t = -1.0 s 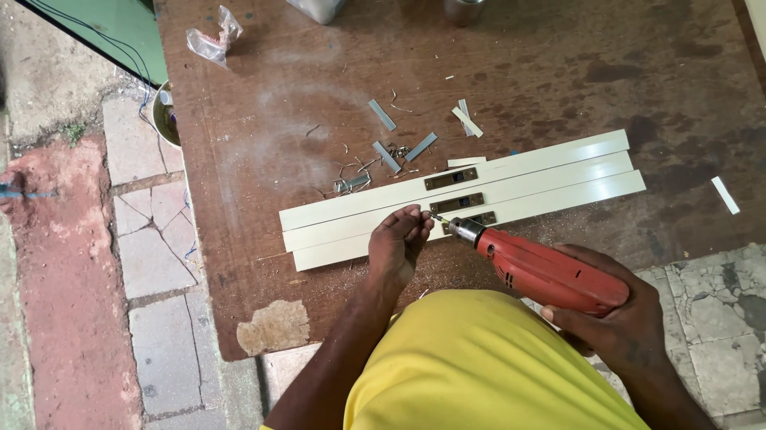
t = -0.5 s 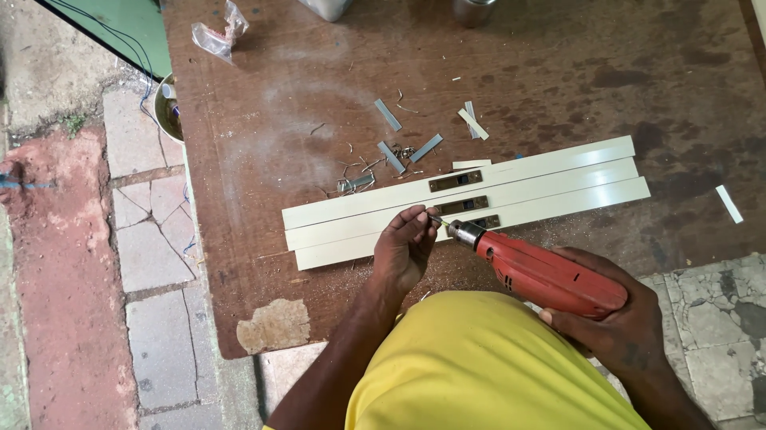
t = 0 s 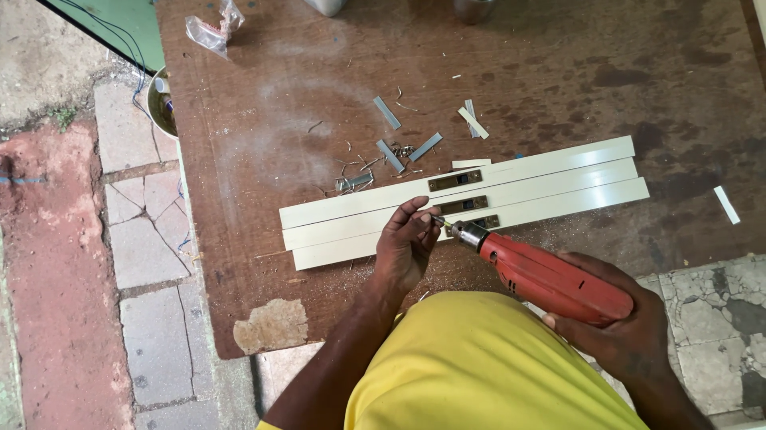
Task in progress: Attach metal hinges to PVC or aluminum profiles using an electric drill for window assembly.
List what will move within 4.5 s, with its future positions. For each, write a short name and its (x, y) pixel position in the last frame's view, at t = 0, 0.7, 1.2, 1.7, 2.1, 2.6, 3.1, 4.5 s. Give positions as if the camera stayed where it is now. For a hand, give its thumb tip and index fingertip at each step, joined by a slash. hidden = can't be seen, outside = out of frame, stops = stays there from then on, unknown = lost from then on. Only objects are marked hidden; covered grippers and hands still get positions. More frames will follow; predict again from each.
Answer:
red electric drill: (545, 276) (548, 290) (587, 249) (563, 242) (544, 232) (523, 216) (519, 237) (514, 209)
small dark screw: (434, 216) (440, 217) (492, 175) (485, 201) (475, 204) (469, 201) (465, 214) (464, 205)
left hand: (426, 217)/(422, 202) (435, 218)/(435, 207) (469, 211)/(458, 196) (471, 217)/(464, 210) (471, 218)/(464, 214) (472, 221)/(468, 218) (474, 233)/(471, 230) (475, 234)/(473, 227)
right hand: (551, 319)/(570, 259) (542, 325)/(563, 268) (582, 288)/(621, 235) (565, 279)/(587, 224) (548, 268)/(558, 213) (533, 238)/(531, 196) (556, 253)/(511, 217) (546, 231)/(503, 197)

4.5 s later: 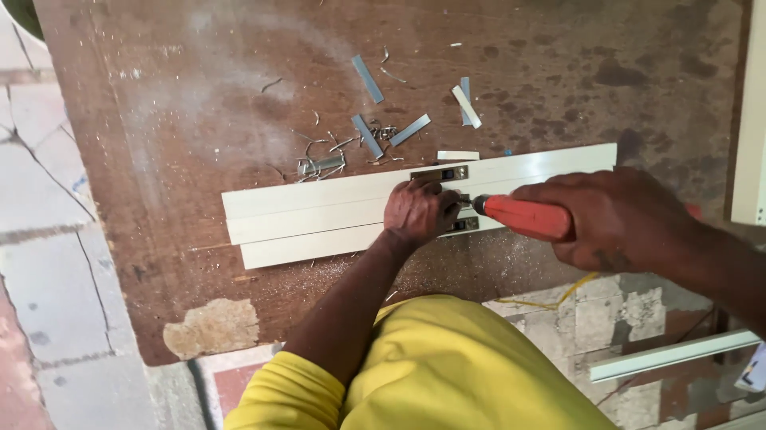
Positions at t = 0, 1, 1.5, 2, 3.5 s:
red electric drill: (524, 216) (564, 317) (568, 325) (580, 316) (513, 278)
small dark screw: hidden (440, 227) (443, 233) (467, 216) (439, 251)
left hand: (455, 211)/(452, 200) (423, 210)/(432, 191) (432, 214)/(438, 181) (429, 214)/(423, 185) (441, 241)/(435, 232)
right hand: (559, 252)/(514, 199) (565, 363)/(589, 297) (566, 371)/(591, 305) (572, 366)/(603, 303) (525, 309)/(509, 246)

